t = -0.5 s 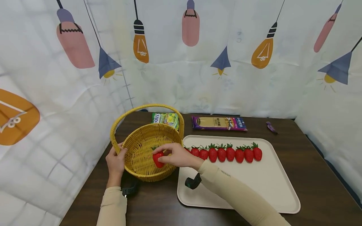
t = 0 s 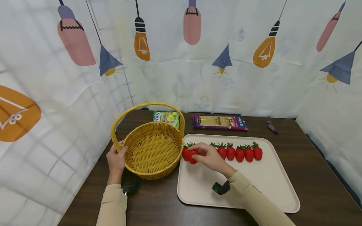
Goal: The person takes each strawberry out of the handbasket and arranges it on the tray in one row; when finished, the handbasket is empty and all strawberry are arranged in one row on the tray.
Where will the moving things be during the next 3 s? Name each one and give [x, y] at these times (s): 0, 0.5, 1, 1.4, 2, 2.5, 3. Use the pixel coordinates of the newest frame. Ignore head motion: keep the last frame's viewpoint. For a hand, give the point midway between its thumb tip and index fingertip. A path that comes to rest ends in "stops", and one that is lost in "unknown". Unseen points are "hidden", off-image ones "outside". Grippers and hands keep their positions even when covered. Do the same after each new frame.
red strawberry: [192, 156] [232, 150] [258, 150] [272, 152] [268, 154] stops
right hand: [186, 154] [227, 147] [255, 145] [270, 148] [267, 151] [267, 151] [273, 149]

